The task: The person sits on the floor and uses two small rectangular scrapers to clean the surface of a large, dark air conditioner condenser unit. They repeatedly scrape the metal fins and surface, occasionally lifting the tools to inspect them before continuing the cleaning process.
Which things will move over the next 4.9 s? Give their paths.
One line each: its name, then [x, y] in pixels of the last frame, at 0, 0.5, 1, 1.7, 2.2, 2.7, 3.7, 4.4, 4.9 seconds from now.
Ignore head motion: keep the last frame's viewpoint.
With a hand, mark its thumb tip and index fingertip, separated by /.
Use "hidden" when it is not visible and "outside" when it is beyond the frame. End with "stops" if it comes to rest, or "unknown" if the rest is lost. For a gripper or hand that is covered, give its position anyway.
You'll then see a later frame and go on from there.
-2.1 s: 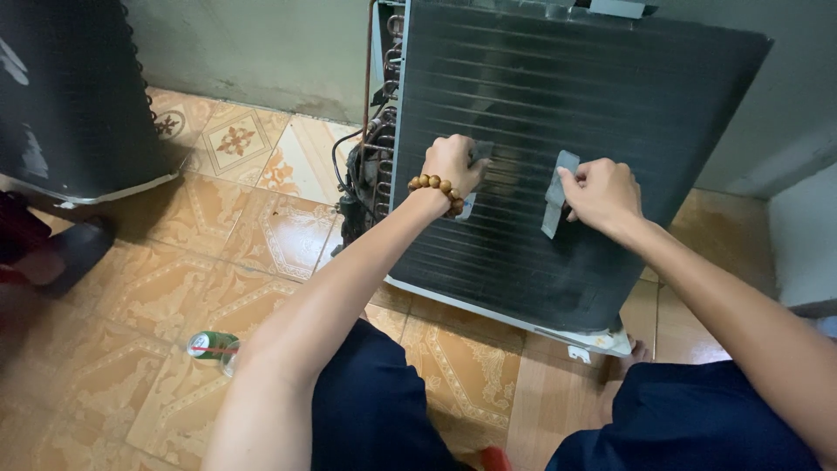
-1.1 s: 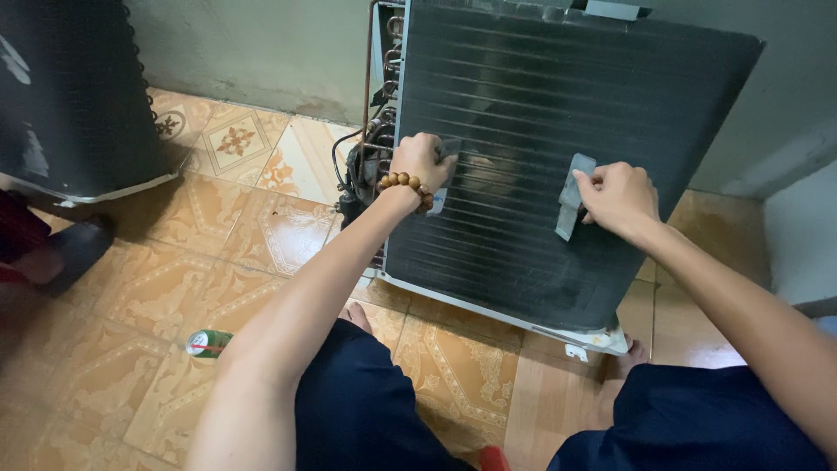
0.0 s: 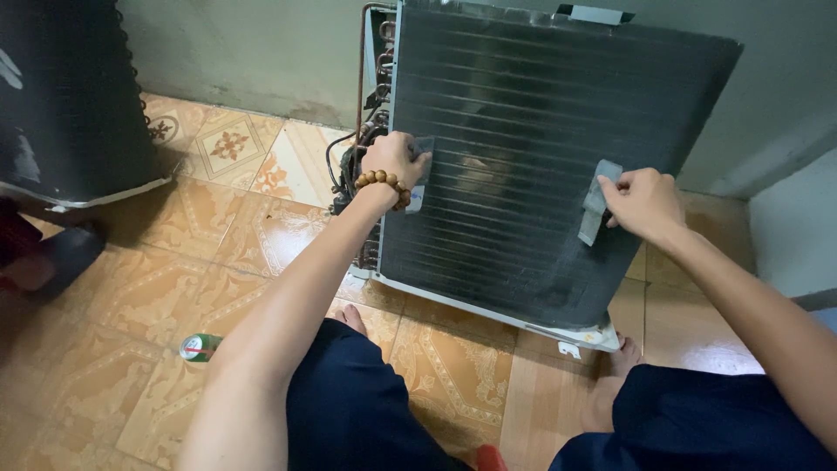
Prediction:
metal scraper with white label: [420, 174] [421, 177] [421, 177] [422, 177] [421, 178] [424, 179] [522, 209] [523, 192] [538, 196]
plain gray metal scraper: [598, 201] [596, 198] [597, 187] [595, 197] [593, 194] [586, 206] [539, 170] [510, 247] [521, 245]
left hand: [423, 158]/[411, 162] [425, 159]/[412, 163] [426, 160]/[413, 164] [426, 159]/[413, 163] [426, 159]/[414, 165] [429, 159]/[415, 162] [522, 186]/[515, 186] [525, 158]/[512, 158] [496, 166]/[486, 103]
right hand: [605, 183]/[612, 203] [603, 182]/[610, 208] [603, 168]/[614, 204] [599, 180]/[610, 212] [599, 174]/[607, 210] [588, 189]/[603, 218] [539, 172]/[546, 175] [519, 211]/[515, 214] [530, 208]/[528, 203]

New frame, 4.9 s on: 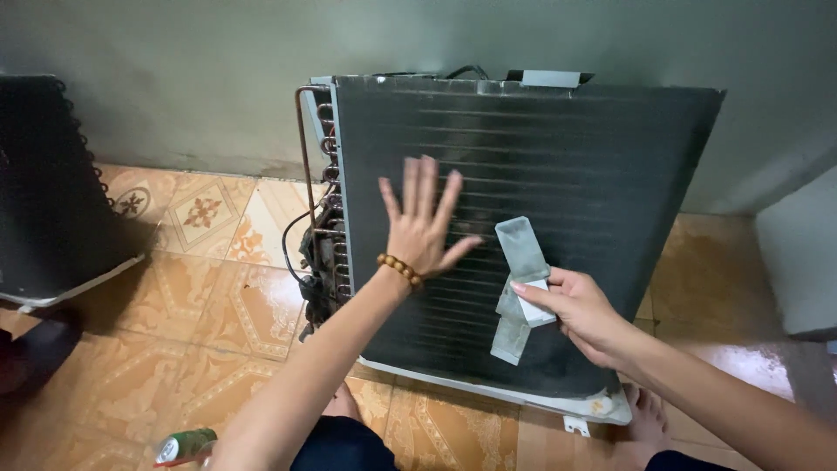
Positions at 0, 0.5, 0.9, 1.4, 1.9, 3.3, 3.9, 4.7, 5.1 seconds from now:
metal scraper with white label: [527, 270] [526, 271] [528, 277] [522, 281] [517, 283] [510, 284] [506, 278] [513, 273] [509, 272]
plain gray metal scraper: [513, 326] [513, 330] [516, 335] [511, 338] [506, 339] [502, 341] [495, 336] [502, 330] [500, 331]
left hand: [479, 235]/[459, 174] [494, 291]/[509, 249] [436, 205]/[402, 152] [489, 253]/[474, 190] [468, 253]/[462, 198] [490, 273]/[451, 203] [479, 272]/[476, 222] [460, 309]/[473, 261] [432, 274]/[413, 218]
right hand: [519, 287]/[517, 275] [518, 292]/[517, 279] [518, 297]/[518, 283] [518, 302]/[509, 298] [513, 303]/[505, 299] [507, 304]/[499, 301] [502, 299]/[492, 293] [508, 295]/[501, 291] [503, 295]/[505, 278]

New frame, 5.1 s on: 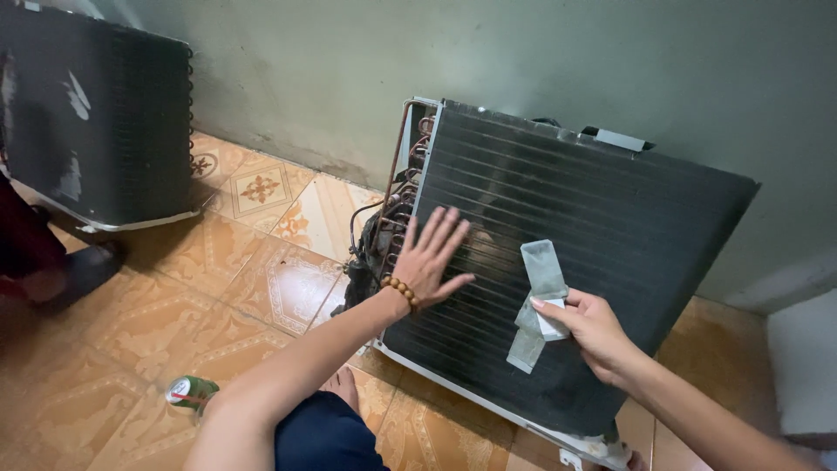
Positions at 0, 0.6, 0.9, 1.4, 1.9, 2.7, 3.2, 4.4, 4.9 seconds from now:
metal scraper with white label: [547, 288] [552, 286] [548, 287] [524, 309] [474, 260] [480, 287] [480, 288] [473, 253] [499, 283]
plain gray metal scraper: [528, 338] [533, 334] [530, 336] [517, 362] [555, 317] [550, 309] [556, 320] [575, 277] [585, 309]
left hand: [474, 277]/[470, 224] [440, 245]/[413, 199] [437, 242]/[425, 203] [519, 303]/[509, 312] [472, 244]/[477, 245] [471, 300]/[484, 270] [476, 312]/[477, 273] [476, 253]/[470, 248] [477, 259]/[481, 253]
right hand: [539, 304]/[540, 294] [543, 303]/[545, 292] [540, 303]/[542, 292] [513, 331]/[518, 315] [533, 294]/[545, 282] [550, 348]/[547, 297] [557, 342]/[557, 315] [600, 275]/[594, 274] [602, 294]/[602, 314]

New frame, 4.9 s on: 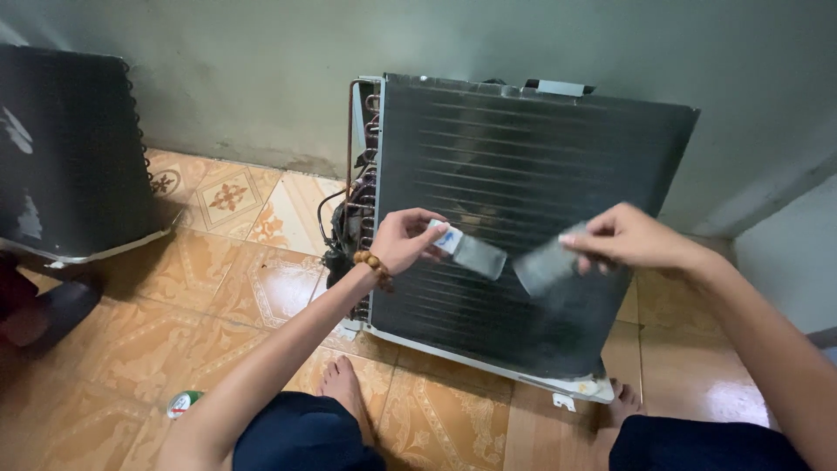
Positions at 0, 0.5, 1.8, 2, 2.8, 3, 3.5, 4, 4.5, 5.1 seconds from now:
metal scraper with white label: [468, 250] [452, 216] [470, 217] [471, 218] [475, 220] [475, 219] [476, 219] [479, 220] stops
plain gray metal scraper: [553, 260] [547, 225] [538, 229] [537, 229] [535, 229] [535, 229] [534, 228] [531, 224] stops
left hand: [443, 229]/[447, 223] [432, 215]/[434, 201] [451, 218]/[457, 207] [450, 221]/[458, 208] [453, 222]/[463, 210] [452, 219]/[460, 208] [452, 219]/[460, 209] [455, 219]/[465, 208] [458, 221]/[465, 209] [470, 227]/[478, 218]
right hand: [567, 242]/[571, 262] [570, 232]/[566, 237] [556, 234]/[550, 247] [556, 234]/[550, 247] [551, 234]/[544, 248] [552, 234]/[545, 248] [550, 236]/[544, 249] [545, 230]/[540, 249] [541, 236]/[538, 260] [533, 229]/[525, 208]

